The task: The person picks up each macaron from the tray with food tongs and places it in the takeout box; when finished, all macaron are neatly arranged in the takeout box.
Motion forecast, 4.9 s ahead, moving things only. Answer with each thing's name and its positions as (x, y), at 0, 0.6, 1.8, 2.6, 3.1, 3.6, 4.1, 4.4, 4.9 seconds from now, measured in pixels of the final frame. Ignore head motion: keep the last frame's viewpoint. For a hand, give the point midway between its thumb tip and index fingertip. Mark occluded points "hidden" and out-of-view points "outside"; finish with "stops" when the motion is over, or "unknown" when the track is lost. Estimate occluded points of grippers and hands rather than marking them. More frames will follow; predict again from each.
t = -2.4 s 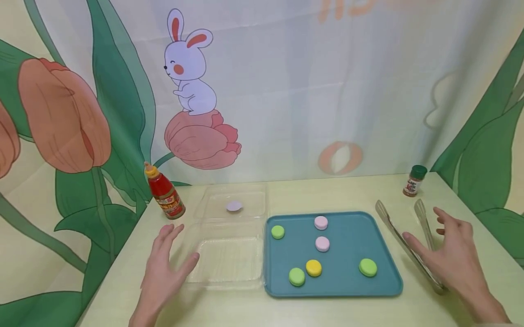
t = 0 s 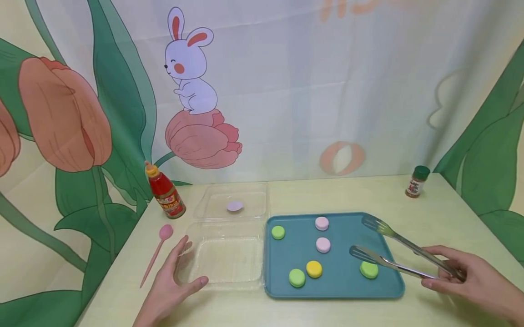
metal food tongs: (407, 256) (410, 279) (391, 258) (303, 225) (251, 227) (232, 239) stops
green macaron: (369, 270) (369, 270) (358, 243) (276, 217) (230, 224) (213, 240) (211, 246) (212, 250) (213, 255)
right hand: (407, 255) (412, 276) (400, 268) (323, 232) (278, 231) (254, 238) (248, 242) (247, 243) (253, 241)

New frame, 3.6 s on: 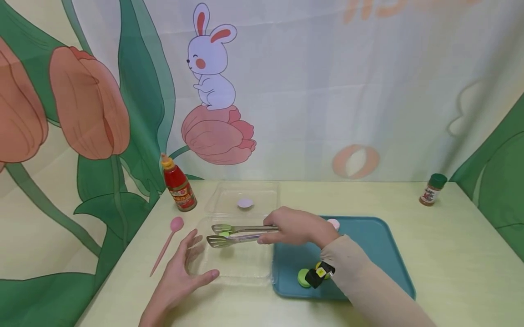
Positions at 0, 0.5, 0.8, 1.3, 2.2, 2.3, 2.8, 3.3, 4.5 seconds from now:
metal food tongs: (248, 233) (245, 238) (244, 240) (246, 237) (309, 208) (318, 208) (349, 219) (364, 232) (365, 239)
green macaron: (224, 235) (222, 241) (222, 245) (222, 249) stops
right hand: (266, 236) (259, 239) (258, 240) (265, 239) (323, 224) (331, 224) (362, 235) (370, 244) (368, 250)

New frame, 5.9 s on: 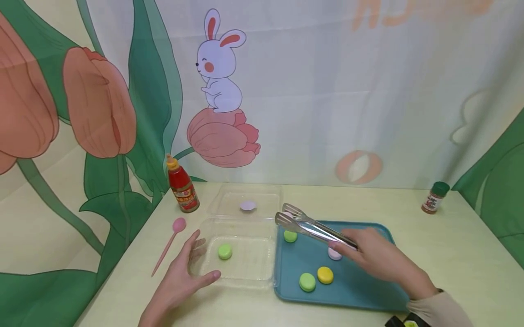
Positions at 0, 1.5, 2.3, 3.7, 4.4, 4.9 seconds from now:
metal food tongs: (318, 230) (264, 248) (268, 243) (307, 233) (364, 258) (366, 279)
pink macaron: (288, 216) (240, 247) stops
right hand: (330, 242) (279, 252) (279, 249) (316, 241) (366, 260) (374, 283)

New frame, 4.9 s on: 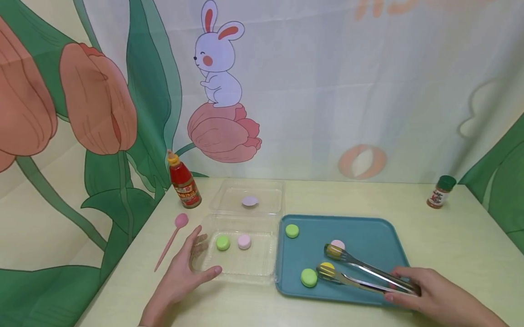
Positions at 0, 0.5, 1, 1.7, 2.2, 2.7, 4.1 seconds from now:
metal food tongs: (368, 275) (367, 278) (367, 276) (363, 260) (330, 244) (297, 238) (284, 238)
yellow macaron: (327, 270) (327, 269) (328, 264) (323, 245) (291, 234) (266, 236) (260, 245)
right hand: (377, 280) (377, 284) (380, 284) (375, 270) (347, 252) (314, 243) (298, 243)

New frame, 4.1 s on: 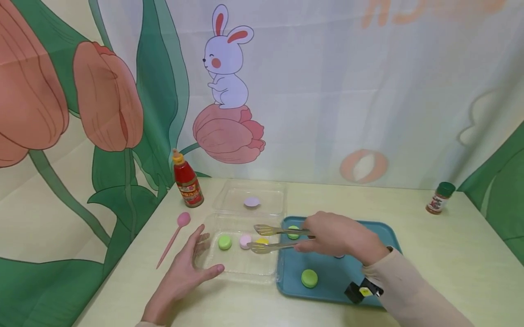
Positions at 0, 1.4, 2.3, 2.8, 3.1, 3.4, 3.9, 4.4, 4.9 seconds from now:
metal food tongs: (287, 238) (372, 258) (374, 264) (369, 258) (346, 248) (313, 242) (268, 247) (254, 254) (247, 258)
pink macaron: (338, 248) (338, 248) (339, 247) (333, 240) (310, 232) (277, 231) (234, 241) (222, 251) (217, 259)
right hand: (301, 243) (378, 267) (378, 274) (377, 270) (359, 259) (330, 250) (289, 254) (271, 257) (261, 259)

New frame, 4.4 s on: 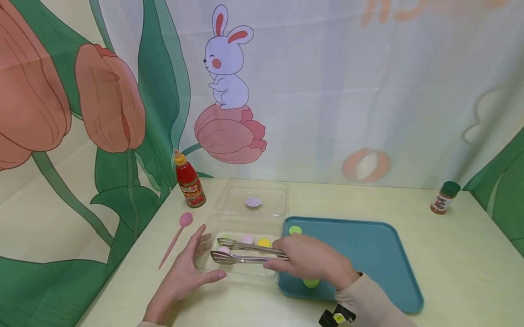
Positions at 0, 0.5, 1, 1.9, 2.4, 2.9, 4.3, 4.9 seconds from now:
metal food tongs: (255, 254) (248, 258) (249, 258) (295, 228) (332, 225) (335, 234) (332, 233) (320, 229)
pink macaron: (224, 251) (218, 259) stops
green macaron: (296, 231) (296, 231) (296, 231) (296, 231) (296, 231) (296, 231) (301, 223) (286, 216)
right hand: (272, 257) (262, 260) (262, 260) (306, 240) (335, 229) (338, 236) (337, 236) (329, 237)

